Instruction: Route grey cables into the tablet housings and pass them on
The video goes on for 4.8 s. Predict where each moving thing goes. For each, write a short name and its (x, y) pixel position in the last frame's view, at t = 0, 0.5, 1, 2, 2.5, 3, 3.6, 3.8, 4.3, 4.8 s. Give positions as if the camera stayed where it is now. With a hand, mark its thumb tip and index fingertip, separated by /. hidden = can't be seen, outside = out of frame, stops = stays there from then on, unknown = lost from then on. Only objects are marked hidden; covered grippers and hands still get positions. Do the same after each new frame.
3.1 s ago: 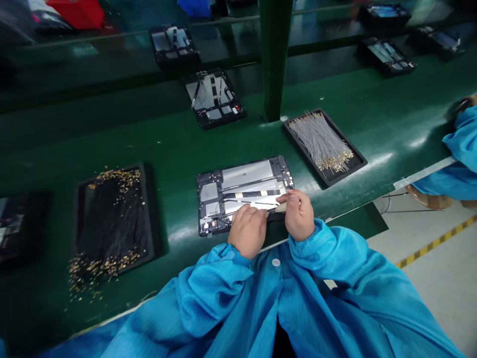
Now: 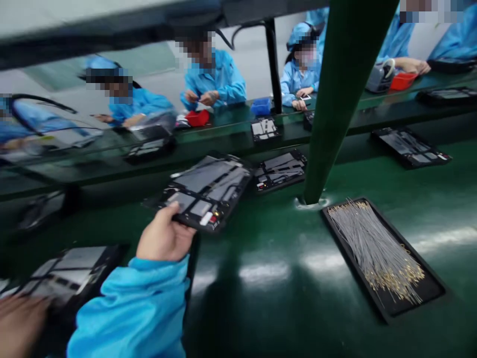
open black tablet housing: (203, 189) (274, 313) stops
cream plastic pry stick: hidden hidden hidden outside (272, 343) (268, 344) (267, 345) (266, 343) (264, 340) (269, 342)
thin black cable: hidden hidden hidden outside (256, 348) (259, 341) stops
left hand: (179, 204)/(185, 192) (210, 269)/(209, 263) unknown

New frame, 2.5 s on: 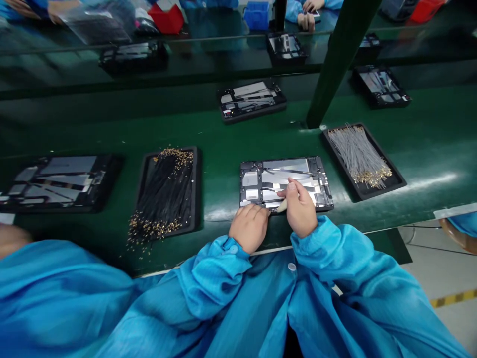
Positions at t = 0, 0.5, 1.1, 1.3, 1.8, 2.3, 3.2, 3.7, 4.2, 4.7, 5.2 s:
thin black cable: (270, 210) (271, 208) (270, 208) (270, 207) (271, 208) (270, 207) (268, 206) (270, 205) (267, 209) (262, 200) (279, 204)
left hand: (268, 213)/(267, 212) (266, 215)/(269, 211) (266, 214)/(268, 213) (265, 215)/(268, 214) (266, 213)/(269, 213) (267, 213)/(267, 214) (265, 216)/(267, 213) (261, 222)/(264, 228) (259, 235)/(258, 231) (266, 223)/(267, 221) (258, 213)/(266, 219)
right hand: (288, 184)/(285, 180) (286, 194)/(281, 191) (284, 190)/(278, 193) (271, 192)/(268, 200) (280, 182)/(275, 192) (288, 188)/(281, 192) (266, 195)/(265, 203) (283, 181)/(277, 186) (284, 183)/(279, 183) (257, 196)/(258, 192) (362, 166)/(357, 168)

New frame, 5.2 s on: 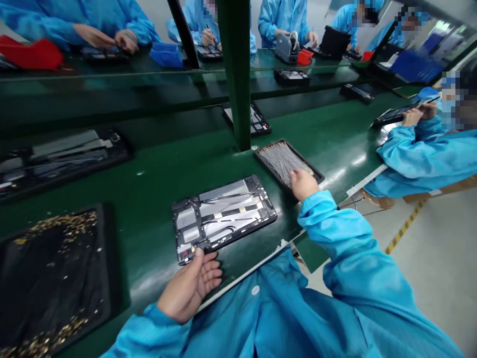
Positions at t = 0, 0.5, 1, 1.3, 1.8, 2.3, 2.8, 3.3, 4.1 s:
cream plastic pry stick: hidden hidden hidden (275, 272) (269, 218) (261, 216) (260, 218) (256, 218) (279, 210)
thin grey cable: hidden (305, 181) (249, 250) (225, 264) (250, 226) (250, 225) (250, 225) (248, 224) (244, 227)
left hand: (204, 252)/(216, 255) (210, 255)/(216, 255) (244, 274)/(246, 254) (247, 263)/(256, 262) (247, 230)/(249, 229) (247, 229)/(249, 228) (248, 229)/(249, 229) (245, 231)/(247, 232) (187, 240)/(192, 242)
right hand: (288, 174)/(287, 176) (302, 180)/(302, 184) (260, 241)/(266, 251) (248, 252)/(254, 265) (264, 192)/(263, 194) (268, 205)/(266, 200) (266, 206)/(263, 203) (245, 217)/(244, 223) (273, 205)/(272, 203)

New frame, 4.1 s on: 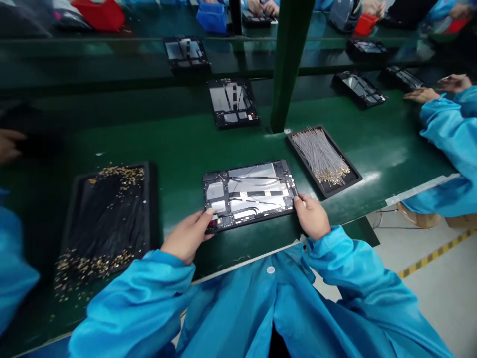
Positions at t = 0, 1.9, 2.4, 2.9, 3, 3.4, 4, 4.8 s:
open black tablet housing: (250, 194) (247, 97) stops
open black tablet housing: (233, 102) (212, 97) (205, 89) (172, 112) (209, 171) (244, 197) stops
cream plastic pry stick: (303, 204) hidden hidden (308, 232) (309, 231) (313, 232) (313, 225) (283, 225)
thin black cable: hidden hidden hidden hidden hidden hidden (116, 192) (227, 234)
left hand: (213, 212)/(216, 213) (200, 111)/(208, 120) (185, 107)/(194, 110) (108, 110)/(132, 110) (152, 153)/(171, 156) (165, 185)/(163, 188) (119, 194)/(129, 199) (220, 243)/(225, 236)

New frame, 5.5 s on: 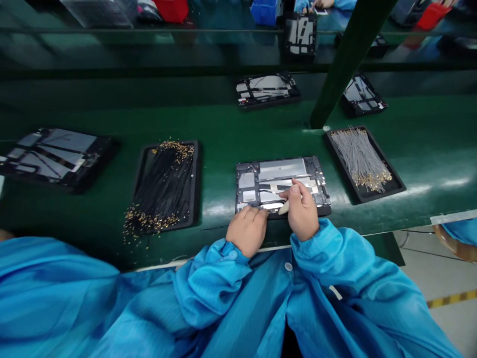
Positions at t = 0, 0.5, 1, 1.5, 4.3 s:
left hand: (264, 216)/(266, 213) (263, 217)/(265, 213) (263, 217)/(265, 214) (263, 218)/(264, 216) (258, 226)/(260, 226)
right hand: (291, 187)/(287, 180) (284, 197)/(281, 190) (279, 197)/(275, 193) (268, 191)/(266, 199) (380, 187)/(371, 190)

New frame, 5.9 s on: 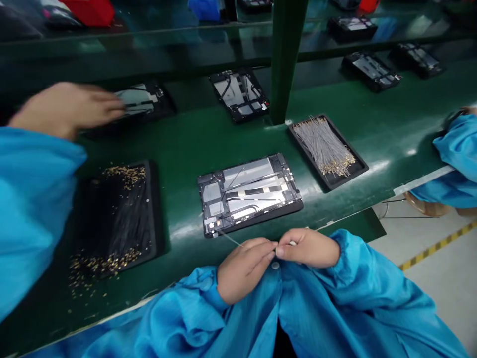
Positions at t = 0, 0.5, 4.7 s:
cream plastic pry stick: (293, 242) (294, 205) (312, 219)
thin grey cable: (242, 244) (275, 207) hidden
left hand: (270, 255)/(279, 248) (270, 210)/(272, 210) (178, 192)/(174, 195)
right hand: (273, 254)/(275, 256) (302, 180)/(297, 176) (302, 216)/(302, 217)

